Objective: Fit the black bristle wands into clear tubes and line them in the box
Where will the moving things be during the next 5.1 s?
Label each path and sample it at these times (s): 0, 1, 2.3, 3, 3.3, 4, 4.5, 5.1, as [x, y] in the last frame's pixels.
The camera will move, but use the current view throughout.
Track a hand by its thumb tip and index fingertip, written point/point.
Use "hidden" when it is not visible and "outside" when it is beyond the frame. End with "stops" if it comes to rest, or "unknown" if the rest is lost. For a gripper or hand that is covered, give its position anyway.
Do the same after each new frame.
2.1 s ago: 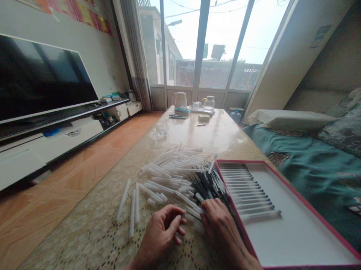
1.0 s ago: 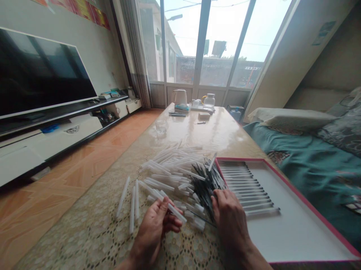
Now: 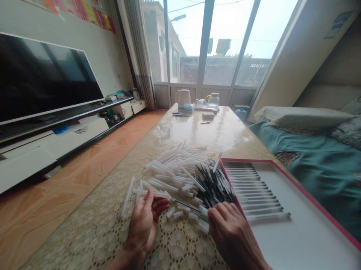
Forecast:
clear plastic tube: [151, 194] [173, 205] [173, 203] [172, 202] [171, 203] [172, 202] [174, 204] [177, 206]
left hand: [156, 189]/[157, 193] [183, 206]/[182, 208] [176, 204]/[177, 203] [175, 202]/[176, 203] [174, 202]/[175, 203] [177, 202]/[178, 203] [180, 204]/[179, 203] [184, 206]/[183, 206]
right hand: [213, 213]/[212, 225] [207, 220]/[206, 225] [209, 212]/[200, 210] [222, 204]/[218, 208] [211, 213]/[206, 218] [208, 213]/[204, 219] [204, 213]/[208, 217] [201, 215]/[204, 219]

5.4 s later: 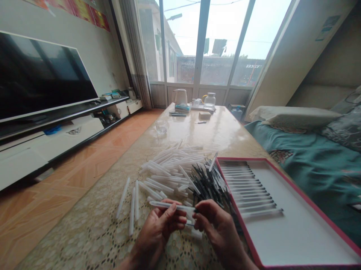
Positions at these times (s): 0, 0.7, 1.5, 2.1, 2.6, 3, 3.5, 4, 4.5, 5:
clear plastic tube: [171, 206] [173, 208] [174, 208] [175, 209] [175, 211] [188, 198] [198, 188] [198, 192] [195, 207] [194, 213]
small black end plug: [195, 210] [198, 213] [198, 214] [199, 215] [199, 219] hidden hidden hidden hidden hidden
short clear cap: hidden hidden hidden hidden hidden hidden hidden hidden [172, 200] [176, 207]
left hand: [179, 206]/[179, 206] [179, 208]/[181, 209] [180, 207]/[181, 208] [180, 208]/[182, 209] [181, 211]/[184, 211] [187, 219]/[187, 217] [194, 241]/[198, 245] [192, 232]/[197, 235] [173, 199]/[170, 200] [179, 204]/[177, 207]
right hand: [196, 214]/[196, 216] [201, 214]/[199, 230] [200, 216]/[198, 222] [200, 216]/[201, 231] [199, 215]/[203, 234] [204, 212]/[200, 219] [212, 206]/[208, 211] [213, 207]/[208, 204] [212, 219]/[209, 220] [204, 219]/[203, 223]

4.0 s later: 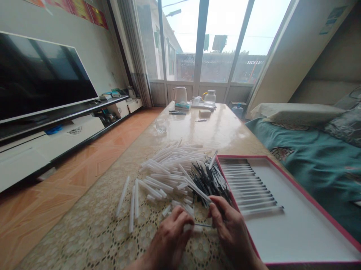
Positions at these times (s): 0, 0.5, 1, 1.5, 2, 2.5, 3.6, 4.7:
clear plastic tube: [197, 190] [193, 205] [192, 211] [194, 214] [196, 211] hidden [260, 213] [261, 212]
short clear cap: hidden [170, 198] [175, 205] [182, 211] [182, 205] hidden [246, 215] [247, 214]
left hand: [191, 229]/[196, 233] [172, 197]/[169, 198] [178, 202]/[176, 205] [183, 210]/[182, 210] [185, 212]/[184, 200] [174, 198]/[173, 191] [174, 198]/[173, 194] [181, 206]/[184, 197]
right hand: [212, 205]/[207, 202] [211, 216]/[208, 218] [203, 217]/[202, 221] [204, 218]/[205, 227] [207, 214]/[207, 224] unknown

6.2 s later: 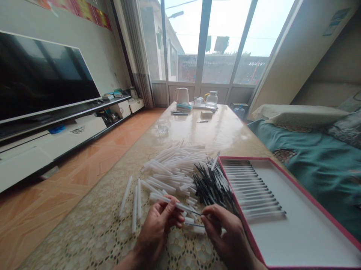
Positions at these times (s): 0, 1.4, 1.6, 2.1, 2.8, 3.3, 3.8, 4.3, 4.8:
clear plastic tube: [168, 201] [171, 202] [171, 202] [173, 204] [174, 204] [175, 206] stops
small black end plug: hidden [202, 202] [199, 209] stops
left hand: [178, 200]/[178, 204] [177, 202]/[177, 201] [178, 202]/[177, 201] [181, 203]/[181, 204] [181, 204]/[182, 205] [185, 207]/[185, 207] stops
right hand: [205, 218]/[205, 223] [206, 206]/[199, 206] [201, 212]/[200, 211] [201, 211]/[199, 211] [197, 212]/[198, 214] [198, 211]/[198, 217] [201, 211]/[200, 222] [202, 211]/[201, 228] [201, 213]/[200, 220]

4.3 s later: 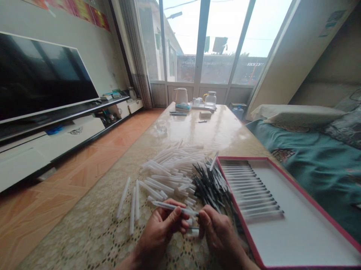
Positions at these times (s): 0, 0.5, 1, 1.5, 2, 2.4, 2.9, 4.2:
clear plastic tube: [175, 208] [174, 207] [175, 207] [176, 210] [183, 204] [197, 192] [194, 197] [196, 218]
short clear cap: hidden hidden hidden hidden hidden hidden [173, 199] [185, 215]
left hand: [182, 209]/[184, 209] [181, 208]/[184, 207] [183, 209]/[185, 209] [184, 211]/[186, 210] [192, 221]/[192, 217] [196, 238]/[203, 239] [174, 198]/[173, 197] [187, 212]/[186, 216]
right hand: [201, 212]/[199, 229] [199, 214]/[198, 221] [199, 214]/[199, 228] [200, 212]/[199, 232] [201, 216]/[196, 218] [210, 205]/[206, 208] [213, 208]/[209, 205] [204, 222]/[208, 236]

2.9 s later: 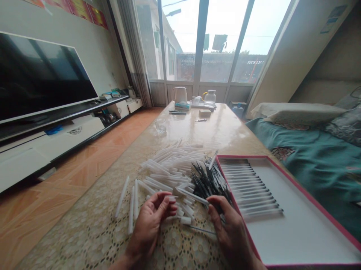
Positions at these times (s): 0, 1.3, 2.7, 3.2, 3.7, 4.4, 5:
clear plastic tube: [193, 196] [195, 218] [262, 222] [271, 225] stops
short clear cap: [172, 198] [184, 215] [250, 221] stops
clear plastic tube: hidden hidden hidden hidden hidden [189, 217] [181, 210]
left hand: [173, 198]/[172, 196] [186, 212]/[185, 215] [172, 198]/[173, 196] [170, 197]/[169, 196] [166, 195]/[164, 193] [189, 226]/[192, 230] [188, 220]/[190, 215]
right hand: [212, 207]/[208, 204] [203, 221]/[207, 235] [273, 223]/[268, 218] [205, 215]/[200, 218] [199, 213]/[191, 209] [200, 215]/[198, 219] [209, 207]/[208, 211]

